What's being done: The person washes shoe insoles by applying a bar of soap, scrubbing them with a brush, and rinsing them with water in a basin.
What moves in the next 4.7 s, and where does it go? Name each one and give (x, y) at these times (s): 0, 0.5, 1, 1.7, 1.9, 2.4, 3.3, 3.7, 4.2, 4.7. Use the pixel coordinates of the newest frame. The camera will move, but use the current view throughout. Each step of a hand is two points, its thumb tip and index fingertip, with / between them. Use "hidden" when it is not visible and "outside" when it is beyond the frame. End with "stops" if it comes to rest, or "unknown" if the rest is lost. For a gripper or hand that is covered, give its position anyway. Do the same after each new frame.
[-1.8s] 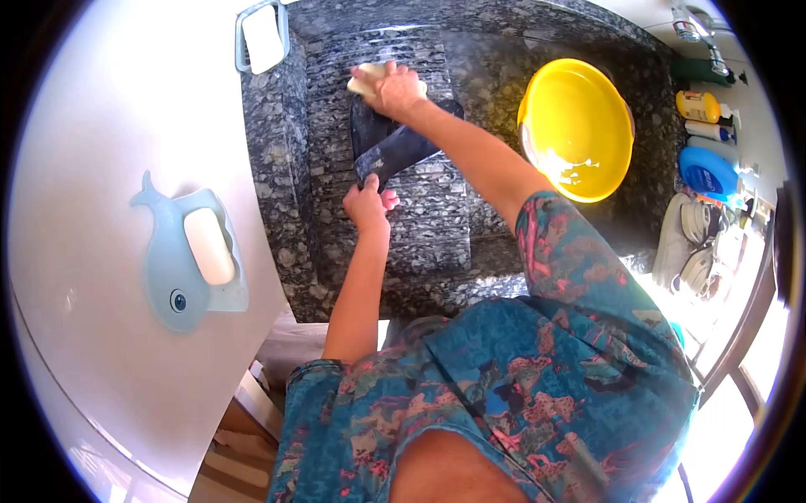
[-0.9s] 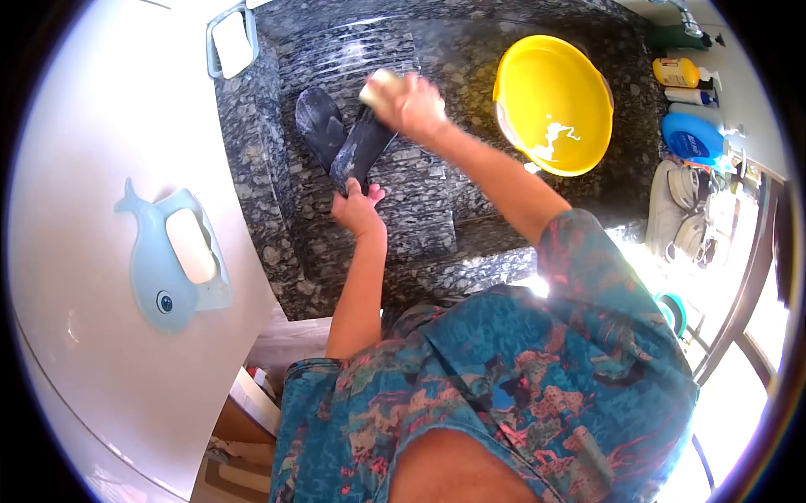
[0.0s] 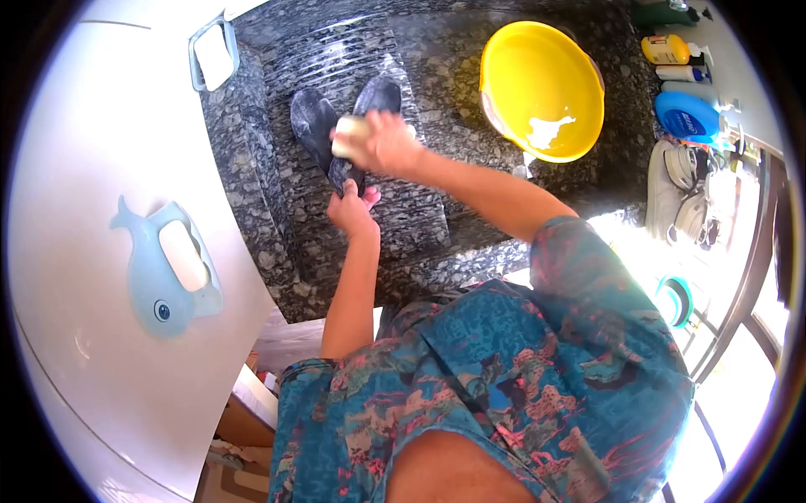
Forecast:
cream scrub brush with blue bristles: (365, 140) (394, 97) (402, 69) (340, 100) (339, 89) (407, 73) (448, 86) (405, 60) (337, 110) (369, 159)
dark shoe insole: (374, 103) (363, 135) (375, 128) (368, 150) (372, 156) (384, 141) (376, 123) (392, 138) (398, 155) (395, 122)
dark shoe insole: (314, 126) (318, 124) (327, 122) (334, 139) (337, 138) (337, 132) (325, 127) (339, 140) (350, 153) (329, 142)
left hand: (352, 178)/(352, 180) (356, 174)/(359, 175) (363, 169)/(365, 177) (354, 183)/(355, 190) (352, 192)/(350, 197) (365, 189)/(366, 197) (350, 181)/(362, 152) (369, 203)/(380, 176) (374, 204)/(383, 180) (375, 206)/(378, 184)
right hand: (351, 160)/(333, 135) (383, 112)/(367, 86) (379, 81)/(376, 58) (328, 120)/(315, 96) (324, 108)/(313, 87) (390, 86)/(383, 61) (436, 79)/(444, 57) (389, 69)/(387, 50) (334, 127)/(313, 106) (360, 180)/(336, 159)

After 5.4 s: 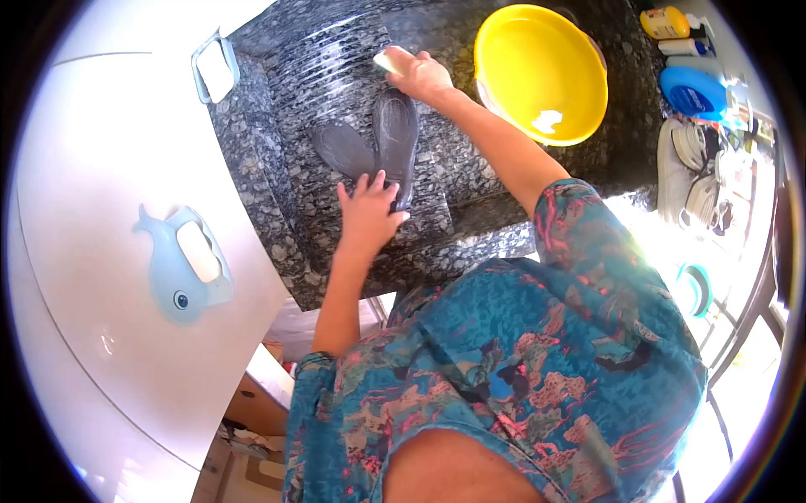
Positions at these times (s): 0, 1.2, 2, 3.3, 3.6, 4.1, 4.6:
cream scrub brush with blue bristles: (398, 64) (437, 117) (444, 132) (431, 91) (402, 115) (365, 144) (379, 80)
dark shoe insole: (395, 142) (403, 182) (412, 192) (367, 139) (356, 143) (370, 112) (356, 131)
dark shoe insole: (346, 151) (346, 151) (346, 151) (346, 151) (346, 151) (407, 166) (406, 163)
left hand: (397, 211)/(391, 186) (383, 156)/(389, 118) (351, 177)/(360, 163) (316, 160)/(312, 165) (341, 168)/(329, 155) (373, 174)/(332, 164) (379, 173)/(337, 162)
right hand: (390, 80)/(388, 51) (425, 111)/(420, 103) (436, 126)/(432, 117) (420, 91)/(436, 75) (394, 131)/(400, 94) (359, 147)/(340, 121) (366, 96)/(357, 75)

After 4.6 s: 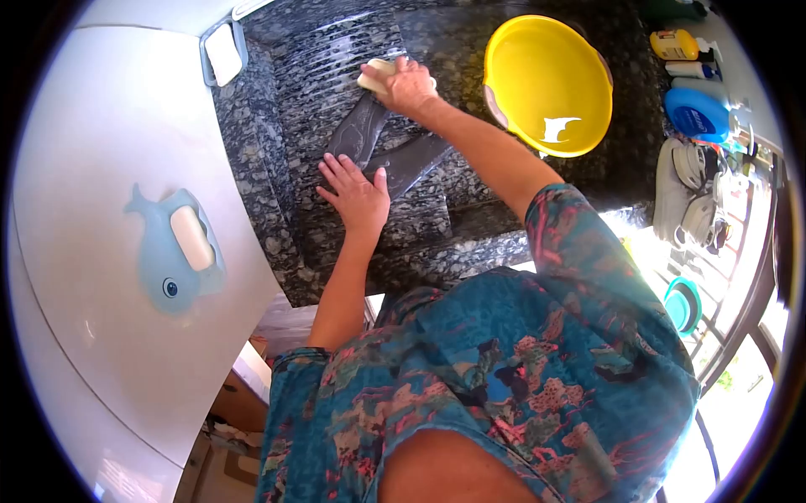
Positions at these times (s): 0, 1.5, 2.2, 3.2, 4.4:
cream scrub brush with blue bristles: (388, 78) (382, 90) (378, 138) (369, 101) (384, 114)
dark shoe insole: (361, 127) (354, 133) (351, 114) (343, 124) (349, 106)
dark shoe insole: (409, 163) (385, 164) (390, 106) (376, 141) (382, 98)
left hand: (380, 171)/(339, 157) (337, 142)/(319, 154) (347, 152)/(326, 140) (351, 148)/(326, 136) (354, 145)/(328, 134)
right hand: (374, 93)/(366, 71) (366, 97)/(374, 63) (375, 156)/(359, 126) (362, 120)/(351, 91) (385, 132)/(367, 106)

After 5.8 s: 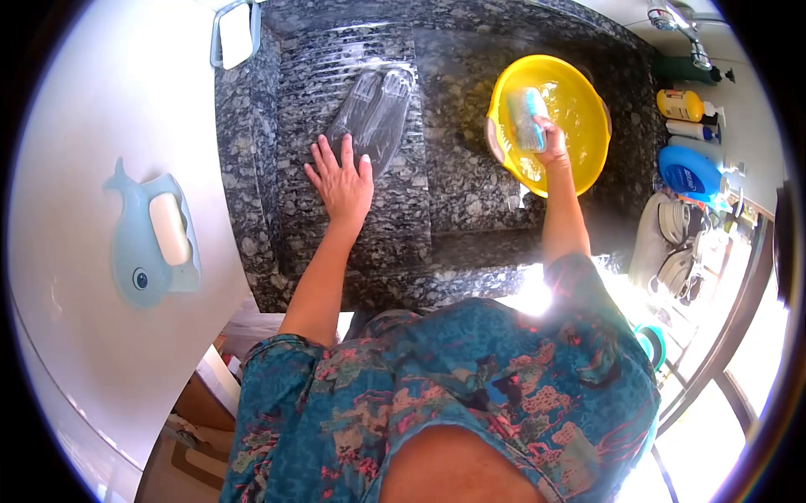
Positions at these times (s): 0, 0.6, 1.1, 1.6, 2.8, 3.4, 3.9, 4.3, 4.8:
cream scrub brush with blue bristles: (529, 119) (382, 87) (369, 92) (496, 74) (544, 139) (531, 136) (527, 134) (530, 135) (501, 129)
dark shoe insole: (353, 117) (348, 119) (344, 118) (361, 94) (366, 161) (367, 189) (370, 206) (372, 154) (357, 116)
dark shoe insole: (384, 124) (378, 137) (379, 136) (386, 115) (409, 151) (409, 181) (414, 205) (425, 147) (395, 120)
left hand: (363, 158)/(345, 136) (362, 157)/(338, 136) (367, 153)/(343, 132) (355, 104)/(340, 99) (399, 105)/(389, 84) (401, 135)/(397, 110) (407, 162)/(393, 138) (417, 107)/(411, 95) (371, 188)/(379, 174)
right hand: (537, 117)/(522, 111) (376, 103)/(369, 76) (361, 108)/(356, 82) (499, 63)/(481, 70) (547, 128)/(538, 127) (534, 125)/(526, 123) (529, 124)/(522, 123) (530, 128)/(523, 125) (511, 132)/(488, 122)

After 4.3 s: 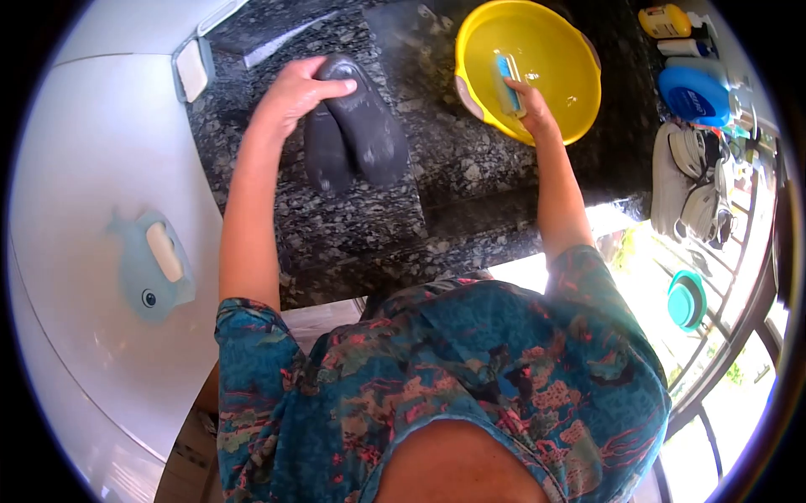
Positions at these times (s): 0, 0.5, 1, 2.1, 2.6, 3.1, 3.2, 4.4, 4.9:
cream scrub brush with blue bristles: (510, 84) (464, 84) (331, 90) (331, 127) (310, 96) (305, 83) (312, 107) (541, 85) (391, 114)
dark shoe insole: (326, 142) (318, 109) (290, 112) (315, 107) (332, 135) (333, 128) (339, 141) (327, 120) (347, 143)
dark shoe insole: (366, 122) (349, 103) (300, 78) (346, 93) (347, 91) (350, 86) (349, 89) (349, 107) (364, 146)
left hand: (355, 86)/(351, 76) (350, 173)/(353, 159) (360, 154)/(355, 150) (389, 184)/(379, 151) (400, 185)/(383, 143) (403, 188)/(388, 146) (405, 189)/(389, 146) (406, 185)/(388, 151) (347, 87)/(328, 69)
right hand: (507, 77)/(501, 76) (472, 84)/(452, 80) (325, 107)/(308, 84) (324, 152)/(301, 128) (306, 114)/(282, 98) (299, 102)/(284, 83) (314, 128)/(289, 109) (533, 62)/(530, 67) (375, 107)/(373, 93)

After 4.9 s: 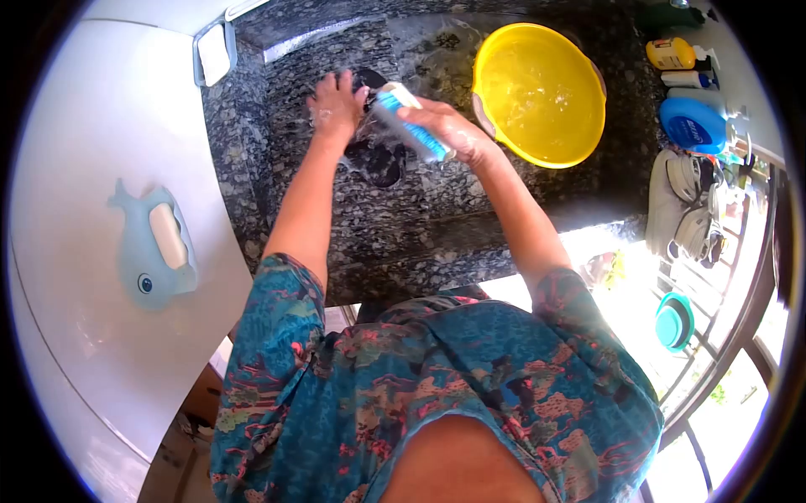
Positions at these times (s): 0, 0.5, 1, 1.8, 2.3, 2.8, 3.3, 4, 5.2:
cream scrub brush with blue bristles: (413, 122) (539, 114) (504, 105) (470, 87) (355, 79) (348, 124) (367, 124) (357, 136) (357, 136)
dark shoe insole: (360, 148) (365, 150) (383, 138) (329, 111) (333, 128) (343, 104) (320, 136) (304, 141) (304, 141)
dark shoe insole: (384, 151) (394, 120) (426, 130) (367, 177) stops
left hand: (366, 93)/(349, 73) (359, 109)/(334, 84) (388, 95)/(379, 84) (305, 152)/(297, 158) (317, 159)/(315, 169) (318, 160)/(314, 170) (305, 181)/(285, 180) unknown
right hand: (401, 113)/(396, 101) (538, 97)/(530, 101) (512, 93)/(482, 92) (468, 79)/(455, 86) (340, 102)/(333, 76) (344, 120)/(332, 96) (355, 147)/(354, 112) (519, 136)/(520, 148) unknown

